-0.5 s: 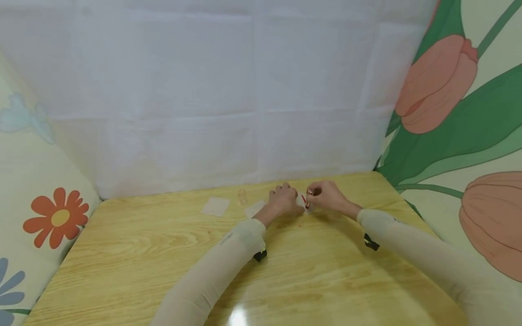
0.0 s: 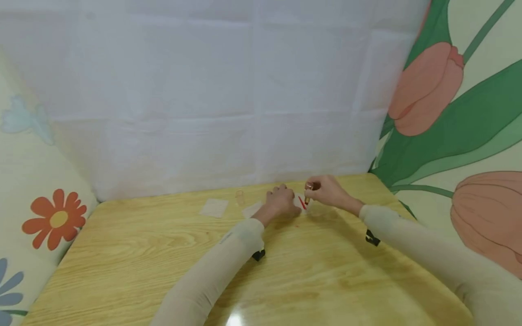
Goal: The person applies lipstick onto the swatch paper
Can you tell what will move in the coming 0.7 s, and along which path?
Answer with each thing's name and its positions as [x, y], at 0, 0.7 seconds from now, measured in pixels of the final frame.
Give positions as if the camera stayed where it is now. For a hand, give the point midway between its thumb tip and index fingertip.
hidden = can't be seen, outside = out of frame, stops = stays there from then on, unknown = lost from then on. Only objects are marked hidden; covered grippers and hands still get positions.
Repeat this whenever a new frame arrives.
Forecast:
gold tube of red lipstick: [308, 195] [308, 181]
right hand: [290, 192] [288, 180]

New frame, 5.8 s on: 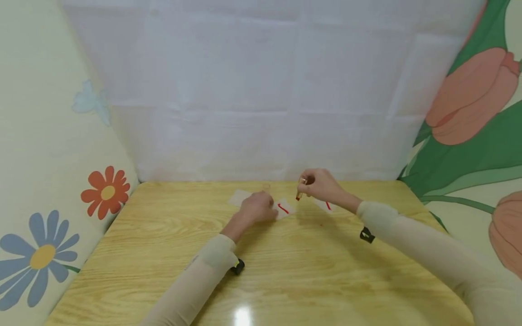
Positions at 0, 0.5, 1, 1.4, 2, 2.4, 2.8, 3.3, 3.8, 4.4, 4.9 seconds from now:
gold tube of red lipstick: [301, 189] [306, 188] [301, 184] [287, 181] [266, 180] [253, 182] [246, 183] [241, 183] [240, 186] [242, 190] [246, 195]
left hand: [256, 210] [245, 198] [225, 194] [220, 198] stops
right hand: [283, 187] [288, 185] [283, 181] [270, 180] [249, 178] [237, 181] [229, 183] [226, 184] [225, 187] [226, 192] [228, 196]

